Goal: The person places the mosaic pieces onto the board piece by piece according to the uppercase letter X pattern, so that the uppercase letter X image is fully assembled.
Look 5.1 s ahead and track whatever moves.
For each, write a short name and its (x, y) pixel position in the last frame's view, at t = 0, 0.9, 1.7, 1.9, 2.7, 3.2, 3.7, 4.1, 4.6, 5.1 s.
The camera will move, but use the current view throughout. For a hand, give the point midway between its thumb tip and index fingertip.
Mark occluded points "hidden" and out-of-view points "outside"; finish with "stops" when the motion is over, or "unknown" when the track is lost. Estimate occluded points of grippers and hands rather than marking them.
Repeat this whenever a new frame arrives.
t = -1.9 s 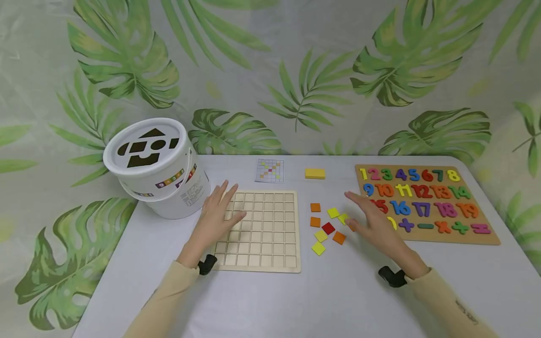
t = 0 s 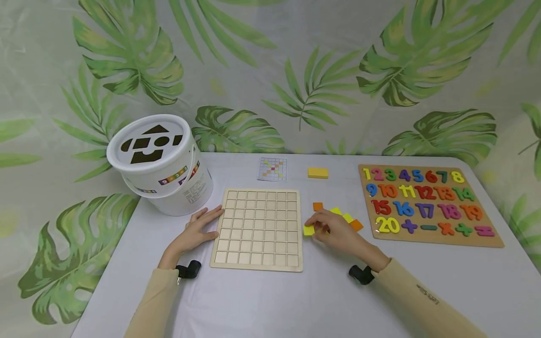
yellow square tile: (309, 230) (250, 202) (240, 203) stops
orange square tile: (318, 207) (318, 207) (318, 207) (318, 207) (318, 207) (317, 205) (289, 204) (281, 204) stops
right hand: (312, 231) (255, 202) (246, 202) (253, 199) (324, 203) (320, 204) (294, 204) (285, 205) (298, 199) (338, 207)

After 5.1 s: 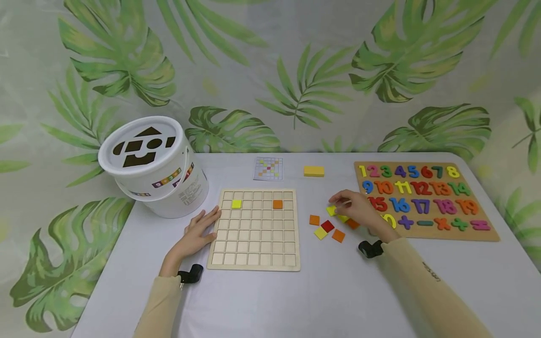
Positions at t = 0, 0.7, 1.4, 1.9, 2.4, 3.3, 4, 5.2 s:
yellow square tile: (331, 210) (331, 209) (284, 206) (250, 211) (246, 213) stops
orange square tile: (314, 220) (314, 220) (314, 220) (314, 220) (314, 220) (314, 219) (312, 217) (267, 213)
right hand: (334, 205) (331, 209) (286, 207) (252, 212) (249, 212) (317, 217) (313, 216) (271, 213)

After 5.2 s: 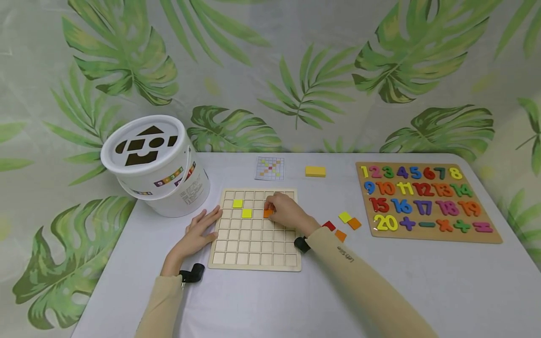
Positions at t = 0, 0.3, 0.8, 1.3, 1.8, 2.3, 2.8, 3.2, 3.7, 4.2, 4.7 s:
red square tile: (330, 225) (330, 225) (330, 225) (328, 226) (327, 223) (298, 218) (259, 223) stops
right hand: (272, 213) (283, 208) (329, 215) (330, 226) (328, 223) (300, 220) (263, 223) (261, 223) (294, 215) (344, 230) (342, 236)

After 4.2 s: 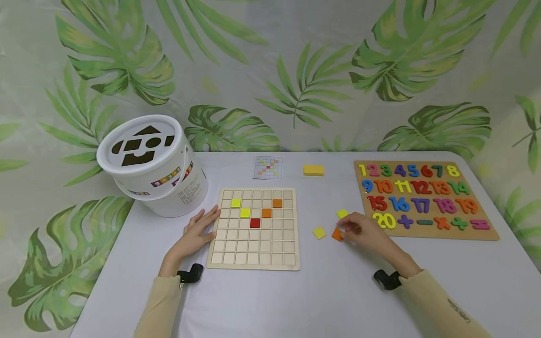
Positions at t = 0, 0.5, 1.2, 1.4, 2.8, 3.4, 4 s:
orange square tile: (337, 235) (337, 235) (288, 224) (271, 224) (243, 234) stops
yellow square tile: (320, 233) (320, 233) (320, 233) (320, 233) (320, 233) (319, 233) (307, 231)
right hand: (342, 229) (340, 235) (291, 224) (274, 224) (272, 225) (321, 234) (309, 231)

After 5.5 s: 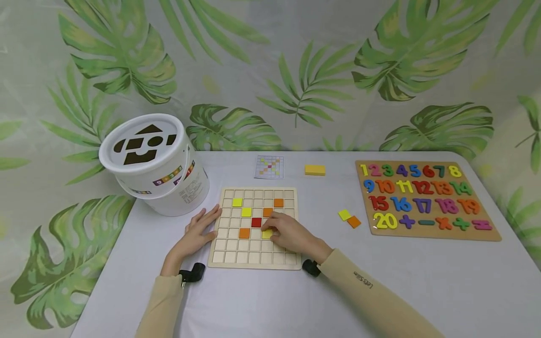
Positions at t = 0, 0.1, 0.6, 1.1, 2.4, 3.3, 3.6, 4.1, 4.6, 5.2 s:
orange square tile: (353, 222) (353, 222) (353, 222) (353, 221) (290, 231) (231, 245) stops
right hand: (271, 233) (270, 232) (283, 227) (352, 219) (292, 232) (235, 245) (235, 243) (303, 217) (344, 216) (335, 217)

